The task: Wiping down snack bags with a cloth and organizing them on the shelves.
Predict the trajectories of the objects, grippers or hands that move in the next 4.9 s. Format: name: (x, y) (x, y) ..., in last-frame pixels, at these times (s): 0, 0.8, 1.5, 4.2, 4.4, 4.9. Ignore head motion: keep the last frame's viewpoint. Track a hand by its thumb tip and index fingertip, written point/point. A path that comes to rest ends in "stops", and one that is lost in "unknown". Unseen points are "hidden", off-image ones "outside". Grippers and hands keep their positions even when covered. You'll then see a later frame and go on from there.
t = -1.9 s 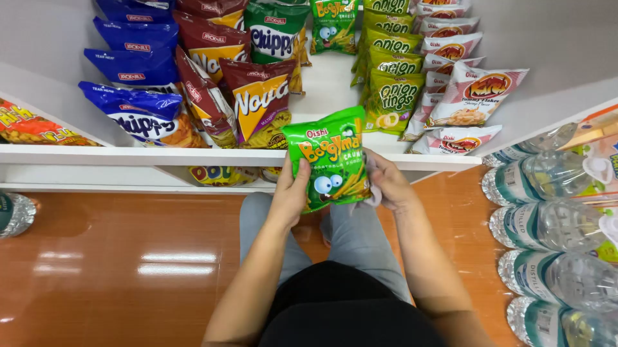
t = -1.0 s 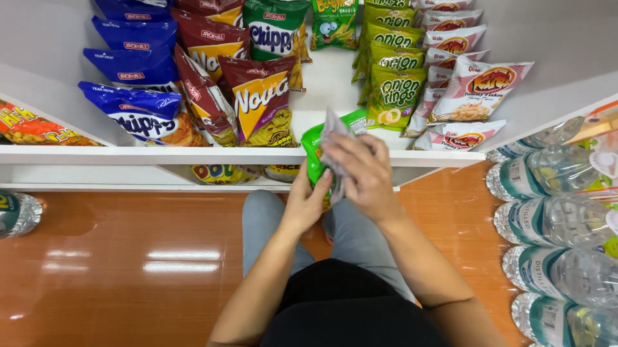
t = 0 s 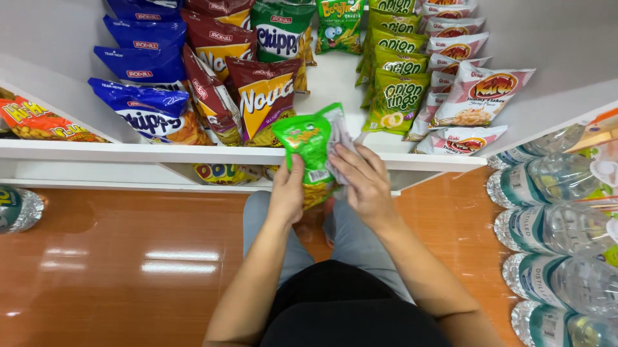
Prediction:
gray cloth: (340, 152) (353, 160) (353, 159) (361, 133) (359, 131) (360, 115)
green Boogyman snack bag: (311, 154) (309, 147) (336, 95) hidden hidden hidden
left hand: (298, 153)/(305, 142) (292, 145)/(299, 138) (331, 120)/(306, 98) outside outside unknown
right hand: (346, 166)/(327, 155) (362, 161)/(342, 152) (363, 142)/(365, 133) (363, 142)/(372, 126) (362, 134)/(371, 119) (369, 100)/(373, 96)

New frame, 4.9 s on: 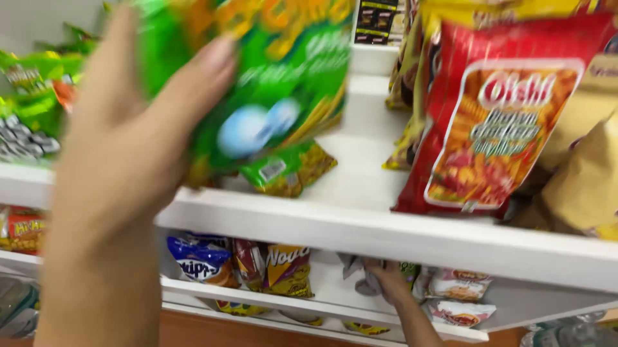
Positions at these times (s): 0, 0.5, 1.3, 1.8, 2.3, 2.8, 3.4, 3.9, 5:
gray cloth: (361, 274) (398, 305) (374, 320) outside (376, 319) (393, 328) outside (368, 341) outside
green Boogyman snack bag: (253, 77) (320, 321) outside (329, 310) (329, 317) (352, 296) (345, 308) (343, 328) (321, 306)
left hand: (226, 73)/(204, 10) (314, 335)/(296, 290) (333, 346)/(338, 320) (302, 315)/(303, 290) (305, 323)/(298, 292) (322, 323)/(305, 299) (337, 337)/(333, 305) (332, 342)/(343, 321) (299, 317)/(303, 289)
right hand: (368, 265)/(373, 258) (388, 316)/(407, 299) (369, 324)/(369, 311) outside (369, 330)/(372, 302) (370, 320)/(390, 294) outside/(349, 339) outside/(358, 321) outside/(346, 329)

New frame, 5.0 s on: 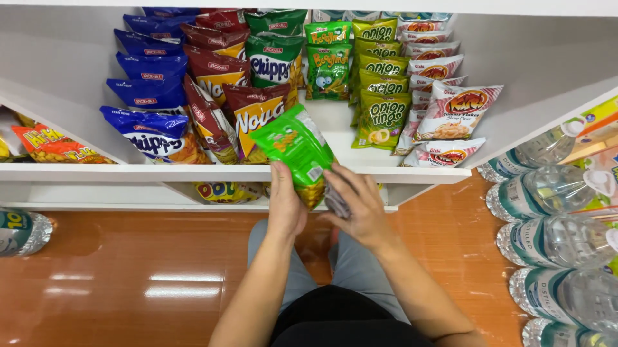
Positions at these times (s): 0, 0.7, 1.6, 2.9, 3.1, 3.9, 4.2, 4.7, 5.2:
gray cloth: (336, 200) (369, 185) (366, 169) (358, 140) (354, 139) (349, 156) (362, 187) (368, 176) (355, 162)
green Boogyman snack bag: (297, 152) (329, 126) (326, 89) (323, 53) stops
green Boogyman snack bag: hidden hidden hidden outside outside hidden (297, 127) (311, 150) (318, 157)
left hand: (273, 159)/(277, 143) (319, 152)/(301, 128) (340, 116)/(337, 94) outside outside outside (244, 164)/(266, 133) (305, 167)/(292, 143) (316, 174)/(303, 150)
right hand: (322, 205)/(327, 170) (361, 167)/(374, 149) (357, 168)/(365, 150) (348, 144)/(347, 123) (345, 141)/(343, 118) (343, 150)/(341, 120) (354, 151)/(333, 128) (359, 162)/(366, 135) (355, 154)/(349, 135)

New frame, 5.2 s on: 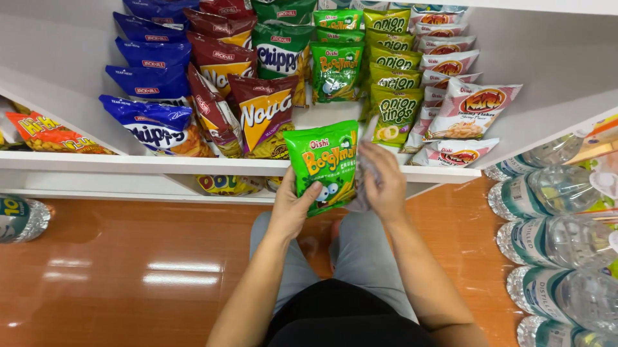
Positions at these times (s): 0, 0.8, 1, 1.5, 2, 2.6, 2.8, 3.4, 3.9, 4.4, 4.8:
gray cloth: (364, 173) (350, 171) (364, 163) (349, 172) (374, 169) (342, 183) (331, 212) (376, 155) (348, 171) (351, 164) (338, 174)
green Boogyman snack bag: (325, 168) (338, 176) (336, 180) (301, 145) (325, 156) (321, 141) (310, 147) (309, 152) (324, 157) (334, 170) (328, 155)
left hand: (322, 184)/(309, 158) (342, 198)/(323, 161) (333, 192)/(319, 159) (284, 154)/(272, 139) (304, 166)/(293, 144) (325, 164)/(305, 143) (298, 159)/(289, 146) (278, 154)/(295, 140) (299, 168)/(298, 143) (334, 188)/(320, 153) (313, 175)/(303, 146)
right hand: (364, 165)/(359, 145) (331, 181)/(348, 154) (358, 159)/(357, 144) (345, 183)/(343, 164) (384, 138)/(367, 130) (330, 195)/(338, 163) (339, 217)/(329, 193) (357, 171)/(387, 148) (331, 194)/(339, 170) (346, 162)/(340, 150) (337, 175)/(339, 159)

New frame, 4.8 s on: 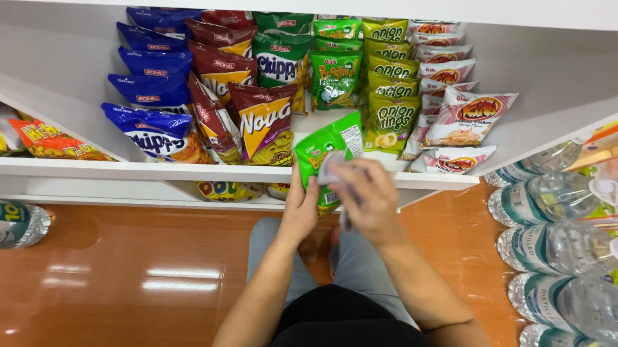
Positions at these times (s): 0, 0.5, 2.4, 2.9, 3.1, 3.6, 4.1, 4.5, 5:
gray cloth: (337, 176) (326, 195) (368, 183) (365, 173) (364, 169) (362, 161) (368, 183) (375, 179) (368, 172)
green Boogyman snack bag: (326, 157) (313, 151) (342, 92) (340, 87) stops
green Boogyman snack bag: hidden hidden outside outside outside outside hidden (302, 136) (318, 155)
left hand: (312, 177)/(302, 148) (277, 160)/(273, 154) (376, 108)/(359, 75) outside outside outside unknown
right hand: (336, 177)/(338, 161) (326, 200)/(320, 189) (362, 171)/(367, 161) unknown

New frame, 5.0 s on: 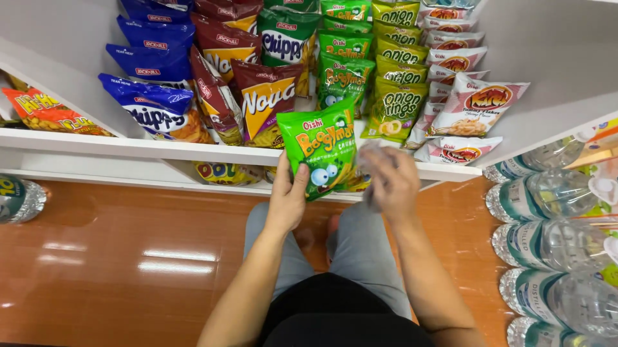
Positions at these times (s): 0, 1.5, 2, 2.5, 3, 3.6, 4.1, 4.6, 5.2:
gray cloth: (370, 166) (378, 157) (363, 162) (375, 177) (356, 198) (342, 175) (355, 155) (358, 158) (339, 170)
green Boogyman snack bag: (322, 147) (336, 166) (313, 146) (311, 145) (329, 171) (327, 165) (326, 181) (317, 163) (303, 151)
left hand: (303, 166)/(291, 139) (324, 181)/(308, 147) (299, 161)/(284, 135) (289, 161)/(276, 137) (309, 154)/(314, 138) (335, 196)/(326, 161) (334, 205)/(325, 162) (295, 170)/(300, 145) (270, 150)/(301, 143)
right hand: (370, 164)/(365, 154) (372, 141)/(377, 130) (360, 165)/(356, 152) (378, 161)/(377, 153) (351, 171)/(351, 153) (337, 177)/(336, 162) (351, 143)/(349, 129) (355, 153)/(355, 140) (341, 178)/(337, 163)

